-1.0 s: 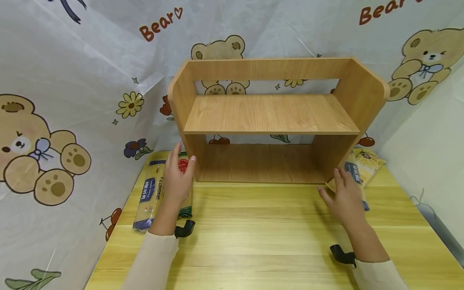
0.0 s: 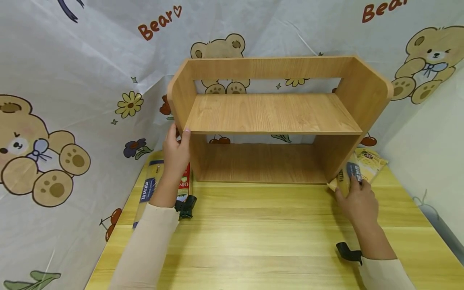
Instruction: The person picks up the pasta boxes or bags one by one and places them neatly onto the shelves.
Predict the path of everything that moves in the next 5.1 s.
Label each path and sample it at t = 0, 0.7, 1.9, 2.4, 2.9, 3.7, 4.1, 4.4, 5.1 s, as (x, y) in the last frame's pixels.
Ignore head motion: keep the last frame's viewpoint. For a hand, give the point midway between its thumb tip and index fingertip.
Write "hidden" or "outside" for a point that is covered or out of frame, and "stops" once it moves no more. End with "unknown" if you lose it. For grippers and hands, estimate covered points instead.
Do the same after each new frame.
blue-label spaghetti pack: (352, 172) (351, 172) (355, 171) (361, 169) (370, 160) (387, 143) (396, 132) (401, 124) (414, 105)
right hand: (347, 184) (346, 187) (359, 184) (364, 183) (375, 176) (390, 163) (398, 156) (404, 150) (414, 140)

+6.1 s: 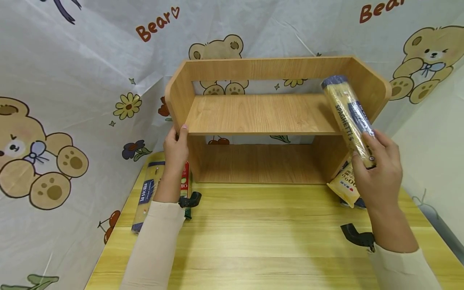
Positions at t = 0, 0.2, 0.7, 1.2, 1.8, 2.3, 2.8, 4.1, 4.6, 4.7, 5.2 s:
blue-label spaghetti pack: (351, 120) (350, 120) (346, 119) (341, 115) (339, 113) (340, 113) (345, 119) stops
yellow pasta bag: (346, 183) (346, 183) (346, 183) (346, 183) (346, 183) (346, 183) (346, 183) (355, 174) (357, 173) (358, 173) (364, 176)
right hand: (362, 142) (361, 139) (357, 132) (350, 127) (347, 123) (346, 123) (374, 126) (352, 171) (344, 178) (345, 179) (355, 185)

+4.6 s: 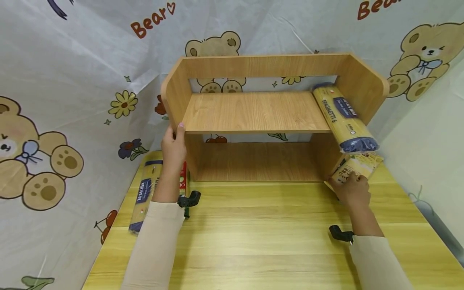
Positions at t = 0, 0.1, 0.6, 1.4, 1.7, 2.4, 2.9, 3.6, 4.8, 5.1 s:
yellow pasta bag: (355, 171) (355, 171) (361, 174) (360, 175) (361, 175) (366, 174) (368, 174) (375, 169) (390, 146) (397, 138)
right hand: (342, 175) (343, 177) (352, 183) (358, 183) (360, 182) (368, 185) (371, 184) (377, 179) (390, 167) (396, 163)

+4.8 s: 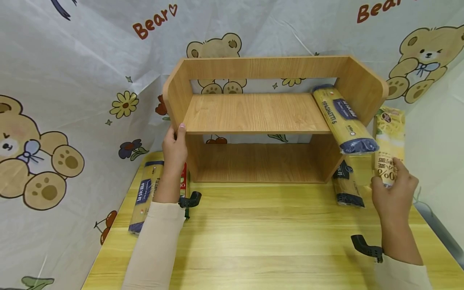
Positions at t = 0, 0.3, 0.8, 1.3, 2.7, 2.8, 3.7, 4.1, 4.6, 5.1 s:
yellow pasta bag: (389, 147) (396, 139) (408, 129) (417, 121) (351, 113) (344, 113) (312, 121) (308, 118) (308, 113) (308, 113)
right hand: (389, 168) (395, 164) (407, 161) (413, 158) (360, 145) (356, 143) (325, 138) (316, 131) (307, 122) (308, 121)

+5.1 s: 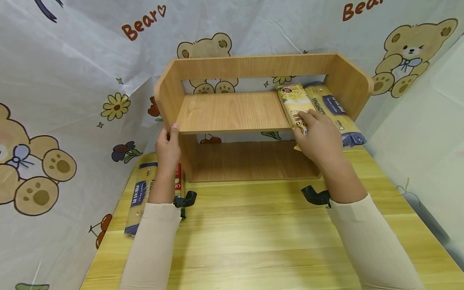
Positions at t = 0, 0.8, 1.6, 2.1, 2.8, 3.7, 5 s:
yellow pasta bag: (298, 110) (305, 118) stops
black-label spaghetti pack: (327, 178) (327, 178) (327, 178) (327, 178) (327, 178) (334, 170) (333, 168)
right hand: (298, 118) (320, 114) (382, 122) (380, 141) (353, 164) (340, 183) (341, 187)

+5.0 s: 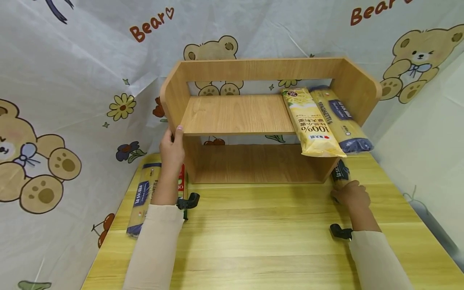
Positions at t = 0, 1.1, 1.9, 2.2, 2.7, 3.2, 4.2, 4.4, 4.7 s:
black-label spaghetti pack: (341, 174) (346, 174) (351, 173) (354, 171) (363, 166) (373, 158) (391, 133) (397, 128) (404, 119)
right hand: (346, 192) (356, 186) (362, 186) (365, 185) (373, 180) (380, 175) (400, 159) (404, 155) (410, 150)

